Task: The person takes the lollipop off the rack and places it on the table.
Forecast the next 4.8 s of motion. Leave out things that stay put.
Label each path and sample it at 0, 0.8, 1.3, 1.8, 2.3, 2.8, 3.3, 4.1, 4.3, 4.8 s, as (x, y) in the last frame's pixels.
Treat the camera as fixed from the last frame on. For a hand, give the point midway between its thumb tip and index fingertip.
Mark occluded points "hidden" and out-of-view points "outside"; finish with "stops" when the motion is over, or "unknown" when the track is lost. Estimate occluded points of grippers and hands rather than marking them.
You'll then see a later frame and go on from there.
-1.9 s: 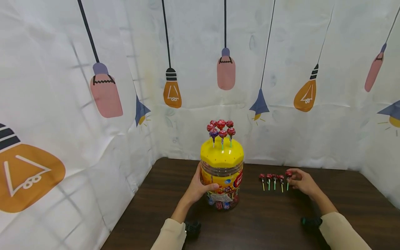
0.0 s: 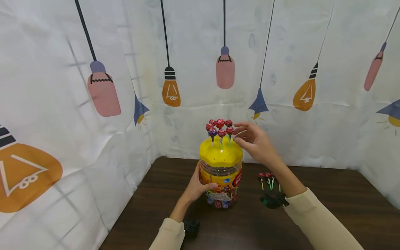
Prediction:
red lollipop with green stick: (230, 133) (237, 127) (256, 134) (270, 153) (280, 160) (291, 167) (295, 177) (293, 179) stops
right hand: (229, 133) (232, 126) (250, 134) (266, 152) (275, 159) (285, 165) (289, 175) (289, 179) stops

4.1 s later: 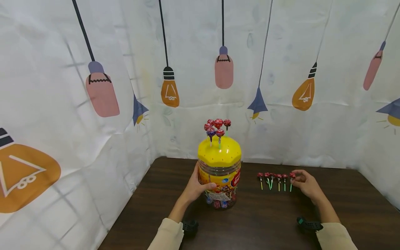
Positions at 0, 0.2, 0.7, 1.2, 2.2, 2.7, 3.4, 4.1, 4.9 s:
red lollipop with green stick: (220, 135) (220, 135) (220, 135) (220, 135) (220, 135) (220, 135) (223, 132) (239, 131) (252, 147)
right hand: (288, 179) (288, 179) (290, 181) (292, 177) (240, 157) (218, 135) (216, 131) (231, 129) (245, 146)

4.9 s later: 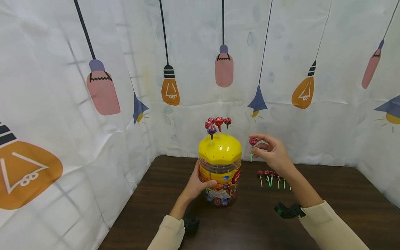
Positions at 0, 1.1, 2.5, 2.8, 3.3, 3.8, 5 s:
red lollipop with green stick: (252, 145) (259, 179) (263, 190) stops
right hand: (245, 144) (252, 178) (256, 190) (257, 189) (258, 158) (230, 133) (206, 127)

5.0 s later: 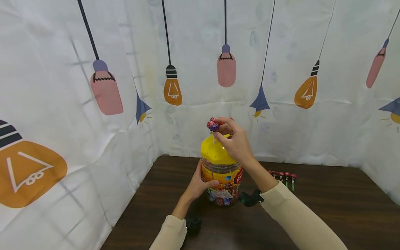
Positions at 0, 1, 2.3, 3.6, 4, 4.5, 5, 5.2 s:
purple lollipop with white stick: (214, 130) (241, 140) (273, 174) (274, 188) (273, 190) (272, 192) stops
right hand: (208, 126) (235, 138) (268, 172) (268, 188) (267, 191) (268, 191) (260, 168) (250, 154)

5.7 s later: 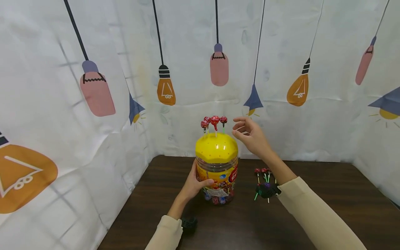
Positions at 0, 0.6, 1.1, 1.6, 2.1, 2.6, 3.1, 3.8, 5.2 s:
dark red lollipop with green stick: (223, 122) (223, 122) (227, 113) (236, 124) (248, 136) (259, 149) (269, 164) (274, 184) (274, 190)
right hand: (227, 126) (218, 121) (221, 112) (230, 123) (242, 136) (254, 149) (263, 164) (269, 183) (269, 192)

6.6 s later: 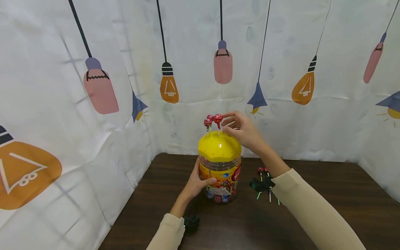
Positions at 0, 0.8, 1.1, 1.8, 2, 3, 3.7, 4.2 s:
bright red lollipop with white stick: (218, 121) (221, 115) (226, 115) (246, 127) (252, 133) (272, 159) (283, 177) (284, 184)
right hand: (217, 123) (215, 115) (219, 114) (239, 126) (246, 131) (266, 158) (277, 176) (278, 184)

